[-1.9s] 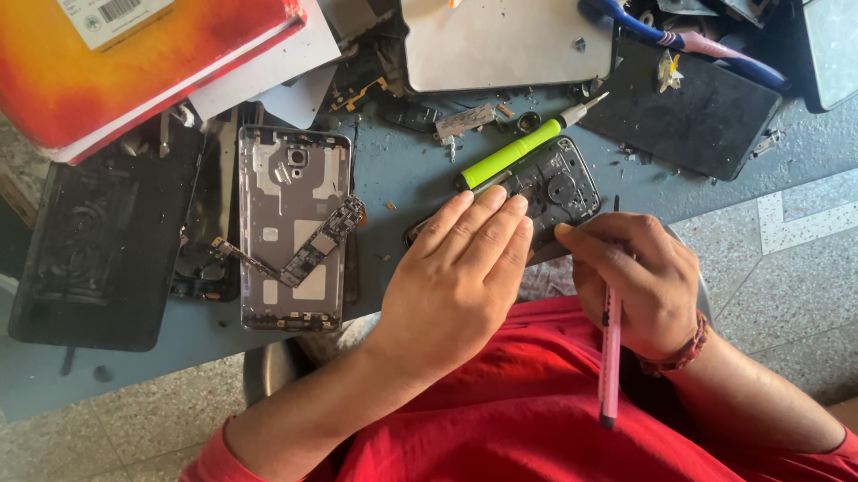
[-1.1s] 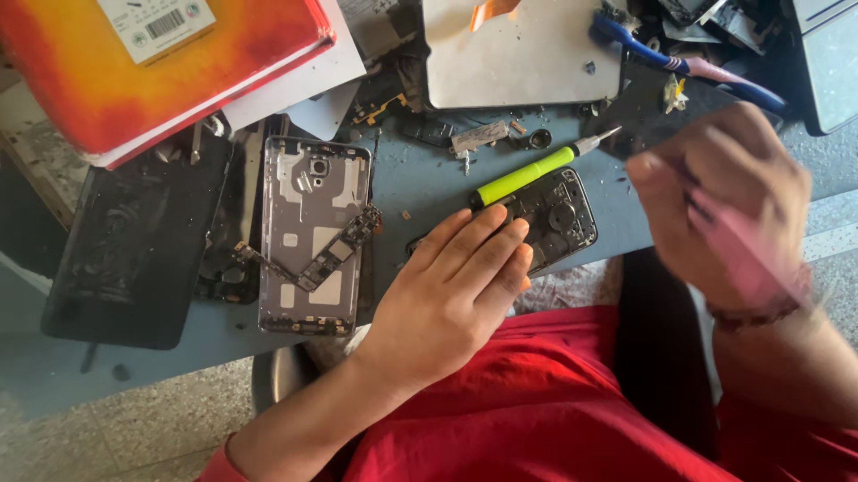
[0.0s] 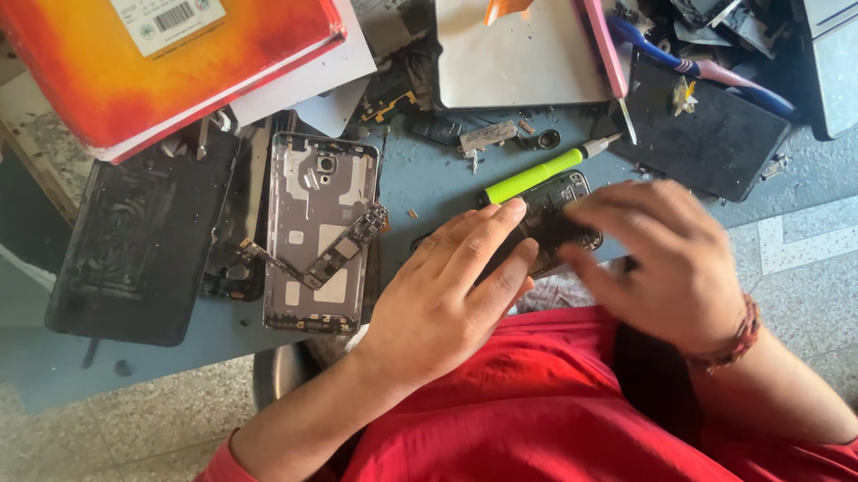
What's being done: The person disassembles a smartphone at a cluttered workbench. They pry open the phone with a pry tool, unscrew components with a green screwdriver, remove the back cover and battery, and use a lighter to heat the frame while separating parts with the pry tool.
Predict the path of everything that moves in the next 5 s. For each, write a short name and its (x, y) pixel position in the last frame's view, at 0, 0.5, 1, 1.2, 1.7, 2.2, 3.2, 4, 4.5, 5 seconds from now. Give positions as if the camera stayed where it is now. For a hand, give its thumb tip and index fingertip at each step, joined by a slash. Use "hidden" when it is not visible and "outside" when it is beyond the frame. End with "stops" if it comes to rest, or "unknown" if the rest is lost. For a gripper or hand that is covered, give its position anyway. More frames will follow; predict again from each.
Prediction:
smartphone frame with flex cable: (534, 225) (532, 229) (531, 228) (530, 229) (533, 223) (531, 207) (524, 244) (508, 243) (531, 233) (537, 236)
black inner phone cover: (539, 222) (540, 225) (538, 225) (538, 226) (541, 242) (562, 251) hidden (590, 20) stops
left hand: (527, 282)/(526, 242) (528, 280)/(521, 243) (518, 280)/(520, 239) (525, 283)/(523, 237) (529, 286)/(533, 226) (495, 266)/(531, 216) (506, 311)/(493, 256) (463, 315)/(446, 269) (454, 310)/(454, 270) (474, 315)/(472, 280)
right hand: (568, 250)/(574, 207) (613, 178)/(636, 139) (543, 273)/(557, 219) (544, 269)/(565, 223) (543, 279)/(574, 241) (602, 268)/(625, 250) (760, 42)/(760, 10) (528, 292)/(526, 287) (543, 278)/(541, 279) (570, 285)/(583, 278)

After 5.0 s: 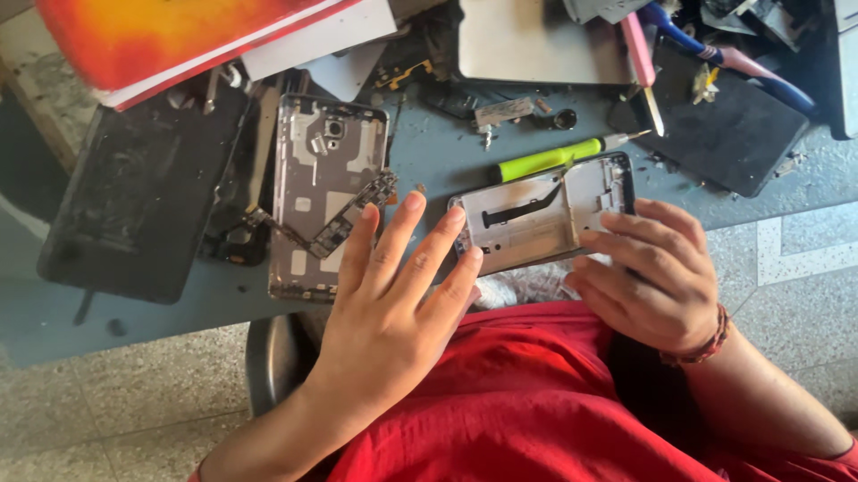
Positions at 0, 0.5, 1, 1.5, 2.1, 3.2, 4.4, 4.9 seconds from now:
pink-handled blade tool: (639, 56) (639, 56) (665, 47) (695, 155) (611, 162) outside (709, 332) (615, 326)
smartphone frame with flex cable: (540, 214) (557, 209) (551, 205) (558, 198) (541, 215) (541, 215) (552, 190) (541, 187)
left hand: (472, 292)/(472, 256) (522, 306)/(525, 269) (506, 285)/(510, 252) (506, 272)/(514, 240) (528, 237)/(528, 222) (543, 200)/(539, 161) (520, 271)/(520, 208) (519, 271)/(522, 214)
right hand: (568, 271)/(583, 263) (681, 118)/(698, 92) (682, 76)/(694, 46) (742, 221)/(756, 184) (692, 214)/(688, 175) (752, 236)/(787, 234) (602, 245)/(626, 240) (585, 245)/(568, 225)

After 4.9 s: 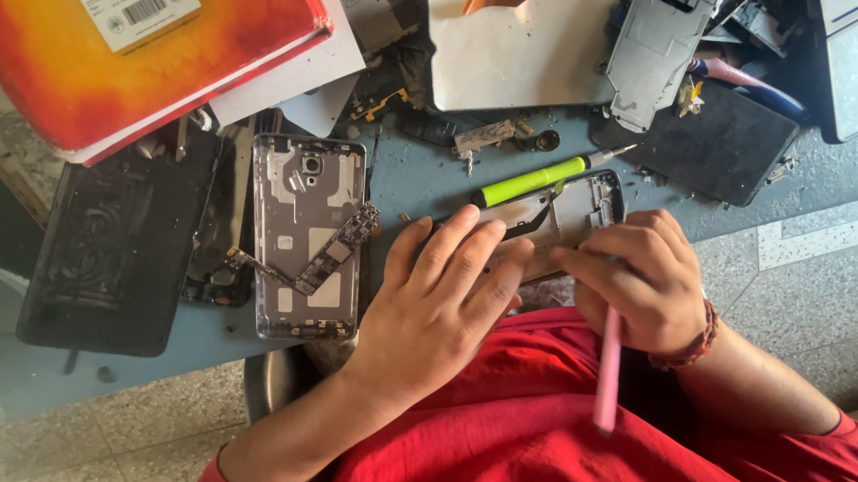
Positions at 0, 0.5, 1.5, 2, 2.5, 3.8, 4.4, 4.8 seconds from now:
pink-handled blade tool: (611, 348) (582, 331) (606, 264) (647, 249) (651, 186) (584, 312) (663, 354) (642, 360)
green screwdriver: (550, 174) (550, 174) (551, 179) (565, 144) (595, 13) stops
smartphone frame with flex cable: (531, 230) (527, 234) (527, 247) (531, 238) (527, 233) (521, 235) (527, 231) (547, 230)
left hand: (517, 299)/(517, 246) (514, 297)/(505, 235) (515, 301)/(505, 241) (514, 301)/(504, 234) (510, 298)/(503, 232) (505, 300)/(504, 234) (508, 299)/(499, 229) (517, 296)/(507, 230)
right hand: (579, 267)/(562, 252) (562, 275)/(531, 222) (576, 199)/(581, 152) (591, 157)/(612, 127) (625, 115)/(637, 95) (548, 244)/(554, 224) (620, 255)/(634, 254) (557, 284)/(582, 290)

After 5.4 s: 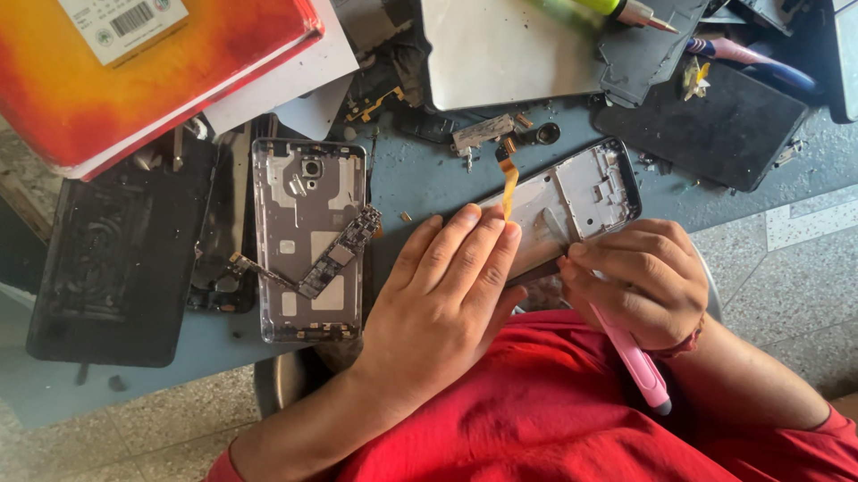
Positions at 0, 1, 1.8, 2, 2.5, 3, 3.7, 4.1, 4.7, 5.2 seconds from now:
pink-handled blade tool: (623, 343) (628, 351) (621, 361) (610, 364) (611, 362) (623, 351) (607, 356) (619, 343) (613, 363) (625, 354)
left hand: (520, 293)/(510, 222) (521, 292)/(512, 224) (521, 292)/(503, 226) (518, 292)/(501, 226) (518, 292)/(500, 226) (519, 292)/(501, 226) (505, 290)/(502, 246) (517, 291)/(494, 255) (516, 291)/(488, 260) (518, 291)/(482, 270)
right hand: (559, 268)/(569, 279) (563, 266)/(584, 293) (548, 273)/(570, 296) (545, 274)/(563, 298) (542, 277)/(558, 292) (555, 267)/(568, 281) (532, 275)/(546, 285) (539, 271)/(561, 281) (527, 292)/(548, 301) (550, 280)/(567, 284)

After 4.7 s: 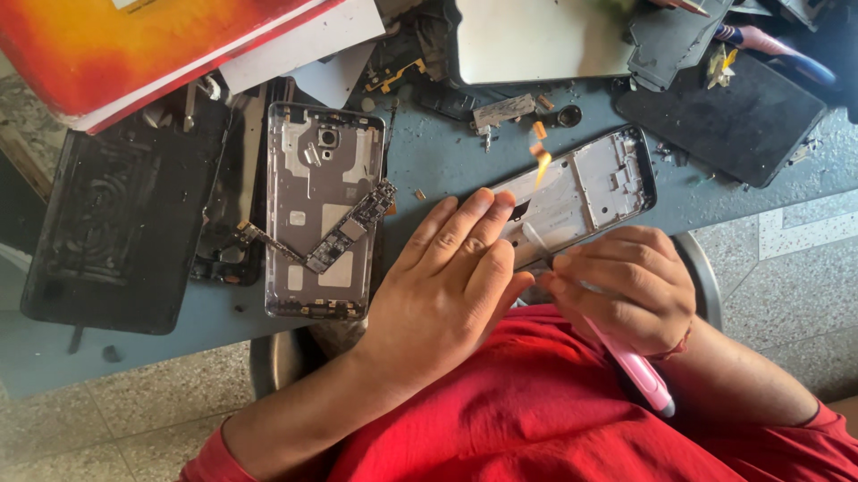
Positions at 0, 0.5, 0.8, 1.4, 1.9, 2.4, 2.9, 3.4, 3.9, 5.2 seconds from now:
pink-handled blade tool: (622, 353) (635, 345) (641, 333) (679, 331) (677, 351) (686, 322) (759, 322) (588, 306) (584, 291) (603, 276)
left hand: (527, 277)/(500, 244) (529, 277)/(493, 255) (532, 277)/(491, 259) (531, 272)/(494, 255) (533, 275)/(496, 257) (532, 272)/(524, 208) (544, 269)/(541, 201) (539, 274)/(521, 230) (535, 274)/(530, 213) (539, 271)/(544, 211)
right hand: (536, 280)/(558, 288) (560, 269)/(578, 273) (615, 242)/(598, 243) (655, 275)/(657, 230) (645, 306)/(644, 242) (656, 305)/(639, 226) (717, 273)/(681, 220) (597, 244)/(548, 207) (582, 229)/(563, 211) (617, 217)/(581, 189)

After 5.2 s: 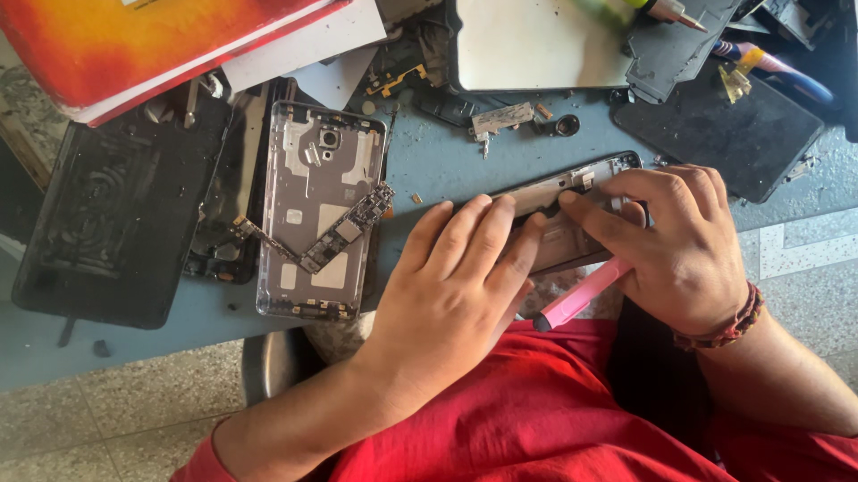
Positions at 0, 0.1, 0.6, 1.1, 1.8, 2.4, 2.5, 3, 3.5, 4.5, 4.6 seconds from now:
pink-handled blade tool: (590, 289) (590, 289) (614, 310) (625, 243) (610, 215) (589, 205) (589, 201) (589, 200) (717, 224) (760, 275) (754, 276)
smartphone frame with flex cable: (547, 222) (547, 222) (554, 225) (551, 223) (548, 223) (546, 230) (546, 230) (538, 229) (545, 224) (524, 222) (524, 222)
left hand: (525, 281)/(531, 221) (526, 283)/(534, 217) (530, 284)/(537, 216) (509, 276)/(535, 215) (506, 277)/(530, 213) (514, 276)/(533, 215) (516, 282)/(532, 218) (517, 290)/(514, 218) (517, 293)/(503, 232) (497, 293)/(490, 232) (500, 294)/(491, 230)
right hand: (606, 229)/(569, 200) (614, 224)/(571, 202) (607, 253)/(591, 216) (584, 215)/(613, 156) (572, 196)/(586, 166) (574, 202)/(571, 153) (576, 205)/(570, 153) (575, 205)/(574, 155) (666, 193)/(682, 177) (770, 290)/(702, 259) (679, 264)/(688, 254)

